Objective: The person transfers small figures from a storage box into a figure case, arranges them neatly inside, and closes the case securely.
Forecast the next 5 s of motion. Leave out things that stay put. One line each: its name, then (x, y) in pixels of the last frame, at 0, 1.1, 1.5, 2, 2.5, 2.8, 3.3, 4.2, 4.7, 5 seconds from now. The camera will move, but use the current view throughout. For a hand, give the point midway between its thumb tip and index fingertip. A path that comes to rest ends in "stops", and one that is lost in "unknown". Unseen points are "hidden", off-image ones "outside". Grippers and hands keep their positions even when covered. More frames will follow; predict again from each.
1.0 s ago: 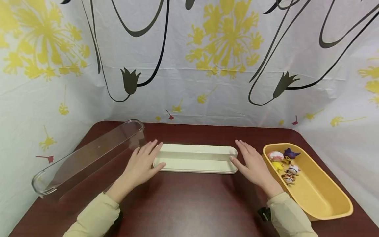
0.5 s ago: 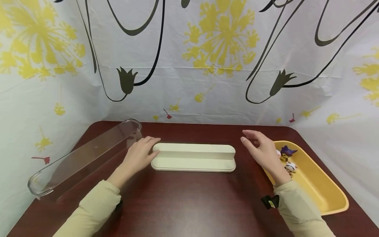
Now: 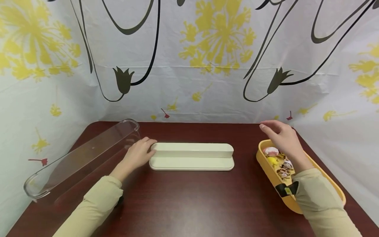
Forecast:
white-headed small figure: (287, 165) (287, 165) (287, 165) (287, 165) (287, 165) (287, 165) (288, 163) (289, 162) (286, 154) (280, 148)
right hand: (265, 125) (296, 133) (295, 145) (294, 154) (291, 160) (289, 161) (291, 163) (292, 161) (290, 152) (283, 146)

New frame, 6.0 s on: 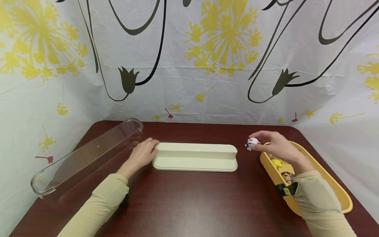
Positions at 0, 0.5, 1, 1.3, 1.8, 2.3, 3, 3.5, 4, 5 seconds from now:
white-headed small figure: (252, 144) (235, 145) (219, 150) (213, 153) (201, 156) (192, 158) (181, 159) (176, 159) (172, 160) (167, 159)
right hand: (253, 143) (236, 145) (221, 150) (214, 154) (203, 158) (193, 159) (182, 160) (177, 159) (173, 160) (168, 159)

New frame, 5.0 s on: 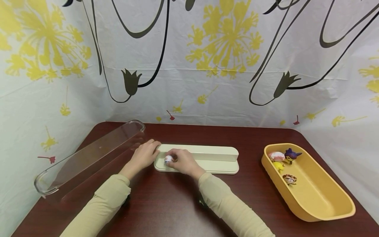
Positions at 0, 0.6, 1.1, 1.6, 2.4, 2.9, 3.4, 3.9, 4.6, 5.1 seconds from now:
right hand: (170, 160) (170, 159) (171, 157) (171, 157) (182, 147) (198, 141) (218, 137) (233, 135) (257, 135) (275, 134)

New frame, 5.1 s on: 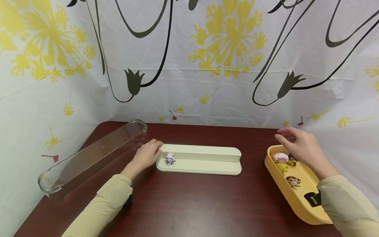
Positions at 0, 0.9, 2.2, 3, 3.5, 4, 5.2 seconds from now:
brown-headed small figure: (293, 181) (293, 181) (293, 181) (292, 180) (292, 180) (292, 177) (287, 164)
right hand: (279, 135) (302, 143) (296, 173) (295, 179) (294, 178) (296, 175) (289, 163)

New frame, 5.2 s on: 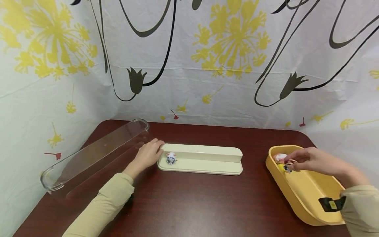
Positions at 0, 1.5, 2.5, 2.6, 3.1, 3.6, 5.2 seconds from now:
brown-headed small figure: (290, 165) (252, 159) (227, 163) (223, 164) (213, 166) (203, 166) (187, 161)
right hand: (291, 164) (252, 159) (227, 164) (224, 165) (214, 167) (204, 167) (188, 162)

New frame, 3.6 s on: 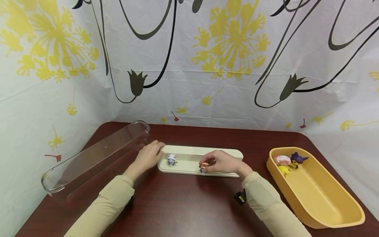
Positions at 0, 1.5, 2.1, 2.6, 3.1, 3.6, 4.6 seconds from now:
brown-headed small figure: (204, 167) (187, 163) (185, 161) stops
right hand: (205, 169) (188, 163) (186, 162) (185, 161) (185, 160) (186, 161) (193, 154)

